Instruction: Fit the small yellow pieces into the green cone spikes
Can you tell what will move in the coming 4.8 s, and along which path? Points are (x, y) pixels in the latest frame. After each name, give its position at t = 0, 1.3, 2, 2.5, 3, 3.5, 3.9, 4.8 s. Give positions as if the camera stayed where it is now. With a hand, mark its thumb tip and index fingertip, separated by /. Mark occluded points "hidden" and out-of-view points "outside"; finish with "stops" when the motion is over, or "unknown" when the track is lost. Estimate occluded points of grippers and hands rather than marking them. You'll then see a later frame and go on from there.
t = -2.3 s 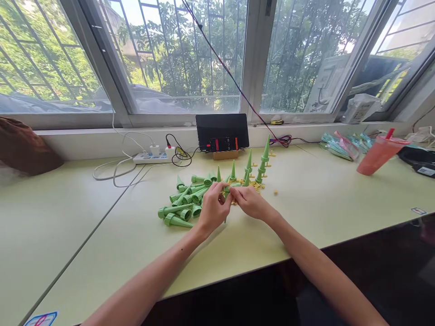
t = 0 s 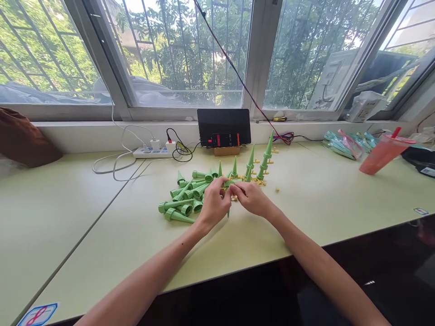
green cone spike: (228, 197) (229, 197) (227, 193) (226, 190) (225, 188) (232, 187) (230, 183) (281, 164)
left hand: (231, 188)/(232, 183) (233, 184)/(229, 183) (231, 194)/(235, 189) (231, 183)/(230, 180) (231, 184)/(230, 179) (228, 177)/(224, 184) (223, 174)/(221, 183) (236, 188)/(231, 204)
right hand: (232, 186)/(239, 198) (233, 183)/(240, 195) (230, 192)/(242, 204) (233, 185)/(239, 196) (232, 184)/(236, 196) (238, 179)/(236, 179) (230, 189)/(232, 180) (282, 160)/(280, 164)

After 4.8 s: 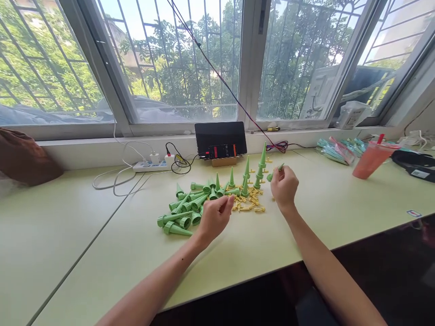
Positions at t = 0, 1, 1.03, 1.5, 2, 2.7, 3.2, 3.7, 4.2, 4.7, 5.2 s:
green cone spike: (276, 173) (270, 185) stops
green cone spike: (232, 192) (232, 192) (232, 192) (232, 192) (235, 193) (235, 189) (221, 193) (214, 189) (215, 189) (219, 191) (225, 194)
left hand: (234, 199)/(229, 215) (239, 209)/(231, 221) (241, 212)/(233, 223) (244, 220)/(236, 229) (242, 214)/(235, 225) (234, 198)/(232, 197) (232, 194)/(229, 194) (224, 189)/(219, 193) (223, 188)/(221, 192) (228, 192)/(225, 197) (232, 195)/(229, 200)
right hand: (277, 169)/(276, 173) (242, 191)/(238, 188) (240, 194)/(236, 188) (240, 198)/(237, 190) (240, 196)/(240, 193) (243, 183)/(242, 191) (233, 194)/(230, 199) (234, 198)/(231, 191) (233, 201)/(226, 197) (234, 200)/(232, 206) (236, 200)/(233, 202)

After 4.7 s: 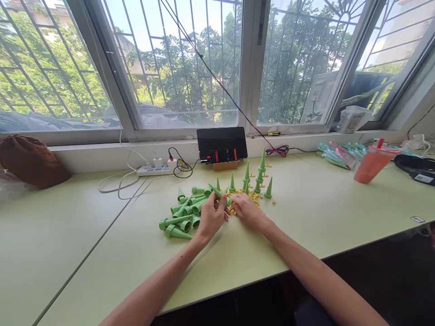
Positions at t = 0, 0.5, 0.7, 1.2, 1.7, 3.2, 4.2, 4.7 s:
small yellow piece: hidden hidden hidden (232, 200) (232, 199) (228, 195) stops
left hand: (228, 196)/(226, 200) (232, 199)/(230, 203) (232, 199)/(230, 203) (232, 199)/(230, 203) (233, 199)/(230, 202) (219, 190)/(218, 192) (226, 193)/(226, 197) (226, 196)/(226, 198)
right hand: (234, 204)/(232, 210) (237, 204)/(234, 206) (236, 203)/(235, 205) (236, 203)/(237, 203) (236, 202)/(236, 203) (231, 197)/(228, 202) stops

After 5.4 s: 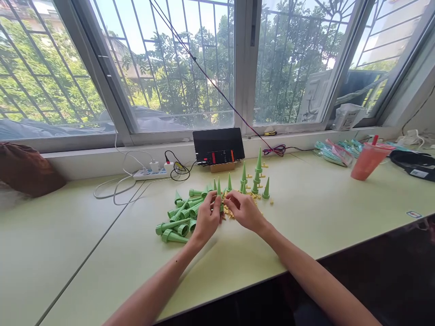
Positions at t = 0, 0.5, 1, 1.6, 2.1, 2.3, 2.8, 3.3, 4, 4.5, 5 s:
left hand: (222, 197)/(223, 198) (220, 195)/(221, 197) (223, 196)/(222, 199) (229, 203)/(228, 198) (225, 199)/(223, 197) (225, 198)/(223, 198) (230, 204)/(224, 198) stops
right hand: (226, 200)/(227, 205) (225, 203)/(223, 201) (227, 201)/(222, 196) (230, 198)/(229, 200) (230, 198)/(226, 197) (231, 197)/(227, 196) (230, 197)/(228, 200) (230, 197)/(230, 202) (230, 196)/(231, 203) (229, 196)/(231, 205) (229, 196)/(233, 206)

